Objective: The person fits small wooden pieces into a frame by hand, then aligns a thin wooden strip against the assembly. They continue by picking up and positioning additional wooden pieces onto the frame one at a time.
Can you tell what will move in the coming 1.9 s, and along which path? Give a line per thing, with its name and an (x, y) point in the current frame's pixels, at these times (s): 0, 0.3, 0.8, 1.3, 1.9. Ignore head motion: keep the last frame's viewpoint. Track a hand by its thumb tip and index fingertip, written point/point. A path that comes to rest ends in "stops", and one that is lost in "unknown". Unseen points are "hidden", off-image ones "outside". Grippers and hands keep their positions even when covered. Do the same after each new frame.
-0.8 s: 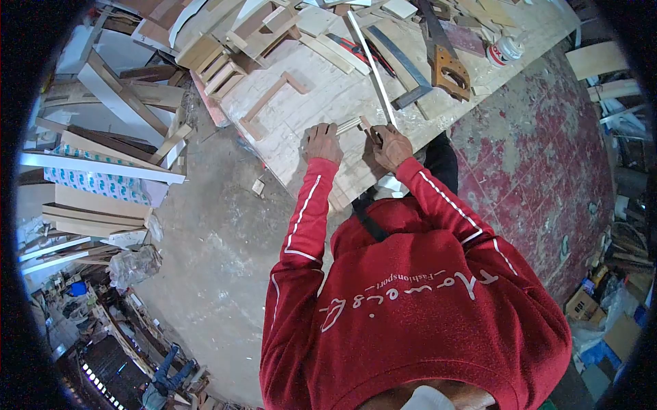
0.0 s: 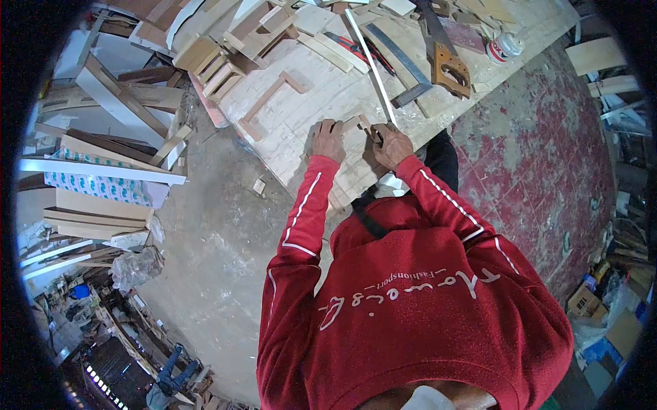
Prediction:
thin wooden strip: (345, 125) (345, 125) (331, 136) stops
left hand: (337, 139)/(342, 125) (337, 138)/(342, 125) (316, 154)/(292, 135) (315, 160)/(308, 146) (315, 162)/(307, 147)

